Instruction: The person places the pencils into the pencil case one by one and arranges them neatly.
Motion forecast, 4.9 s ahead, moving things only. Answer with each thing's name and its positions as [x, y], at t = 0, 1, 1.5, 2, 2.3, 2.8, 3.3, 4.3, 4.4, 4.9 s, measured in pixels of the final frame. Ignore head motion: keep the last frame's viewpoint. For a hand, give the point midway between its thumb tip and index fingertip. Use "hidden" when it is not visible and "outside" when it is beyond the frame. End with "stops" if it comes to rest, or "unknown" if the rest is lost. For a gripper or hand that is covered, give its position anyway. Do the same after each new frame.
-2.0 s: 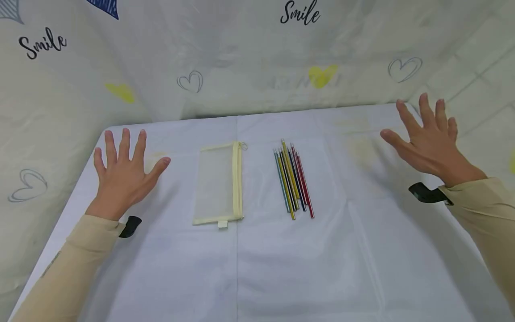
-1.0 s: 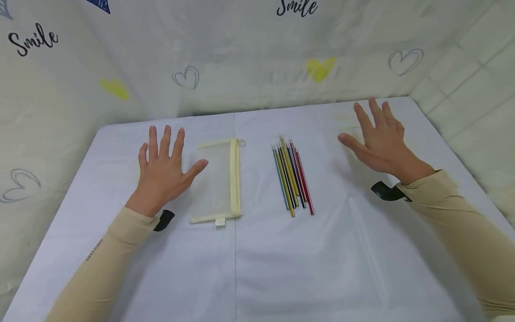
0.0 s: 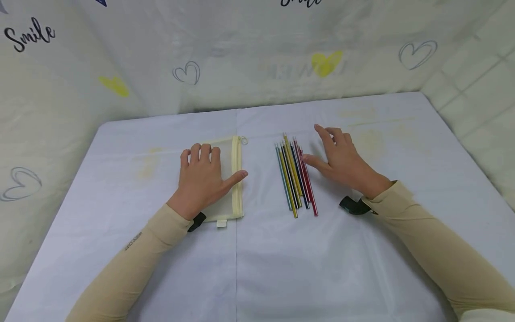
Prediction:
red striped pencil: [308, 182] [308, 182] [310, 183] [310, 182] [311, 183] [308, 173] [282, 159] [242, 169] [241, 170] [238, 174]
left hand: [235, 167] [239, 178] [230, 174] [223, 175] [222, 174] [219, 173] [220, 169] [227, 166] stops
right hand: [318, 142] [312, 167] [314, 170] [314, 173] [314, 173] [311, 162] [289, 148] [250, 158] [248, 160] [243, 165]

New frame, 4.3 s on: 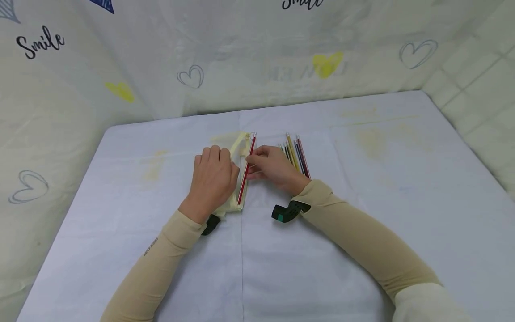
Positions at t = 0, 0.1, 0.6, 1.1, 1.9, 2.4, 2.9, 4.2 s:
right hand: [254, 159] [252, 160] [247, 165] [254, 157] [299, 143] [305, 153] [309, 159] [310, 162]

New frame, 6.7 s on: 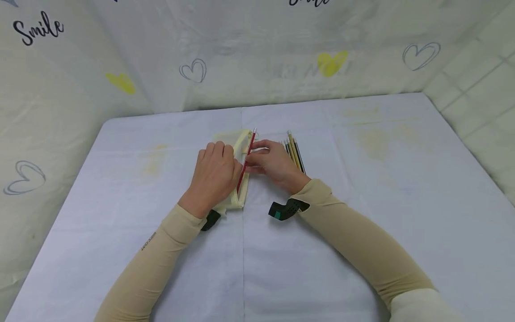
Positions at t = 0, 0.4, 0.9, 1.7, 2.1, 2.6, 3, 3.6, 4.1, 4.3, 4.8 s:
right hand: [255, 152] [251, 156] [249, 159] [270, 143] [298, 132] [305, 143] [306, 148] [309, 155] [305, 159] stops

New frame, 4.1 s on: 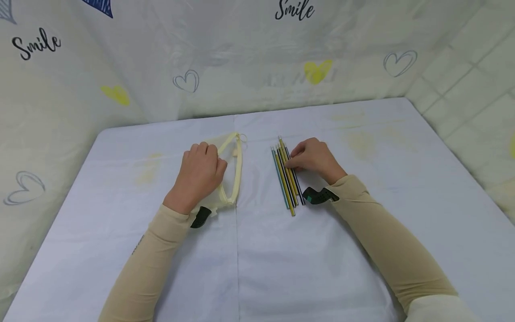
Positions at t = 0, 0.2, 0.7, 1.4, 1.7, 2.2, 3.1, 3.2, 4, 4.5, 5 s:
dark blue striped pencil: [295, 174] [296, 175] [294, 174] [294, 167] [286, 159] [267, 160] [243, 161] [242, 159] [234, 165] [233, 167] hidden
right hand: [296, 162] [297, 162] [296, 163] [295, 153] [289, 144] [272, 143] [250, 146] [250, 145] [240, 156] stops

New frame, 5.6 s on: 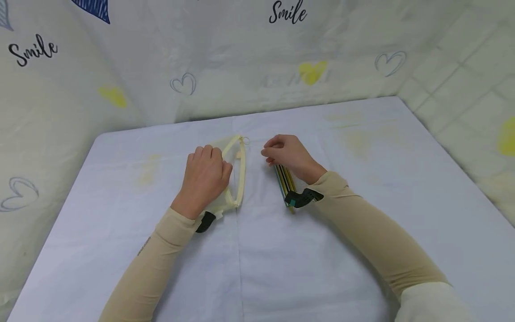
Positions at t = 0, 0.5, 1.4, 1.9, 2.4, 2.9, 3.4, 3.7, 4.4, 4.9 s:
yellow striped pencil: [290, 176] [290, 176] [295, 161] [295, 162] [298, 163] [300, 159] [296, 154] [294, 151] [287, 154] [272, 154]
right hand: [270, 150] [291, 153] [296, 161] [296, 163] [298, 166] [299, 160] [298, 154] [296, 151] [292, 151] [280, 152]

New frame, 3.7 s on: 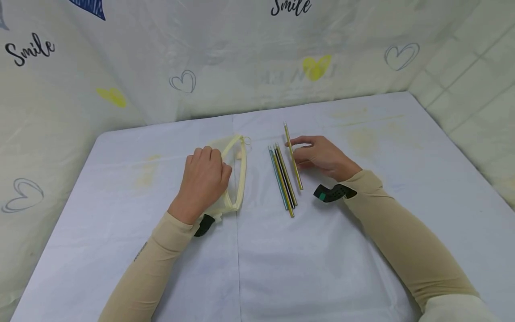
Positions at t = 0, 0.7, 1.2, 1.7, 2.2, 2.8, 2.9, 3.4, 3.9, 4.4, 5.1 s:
yellow striped pencil: [293, 157] [287, 159] [271, 160] [252, 163] [237, 169] [228, 170] [227, 170] [226, 170] hidden hidden hidden
right hand: [299, 151] [295, 151] [282, 152] [265, 153] [251, 160] [242, 165] [241, 165] [236, 168] [252, 160] [274, 151] [287, 155]

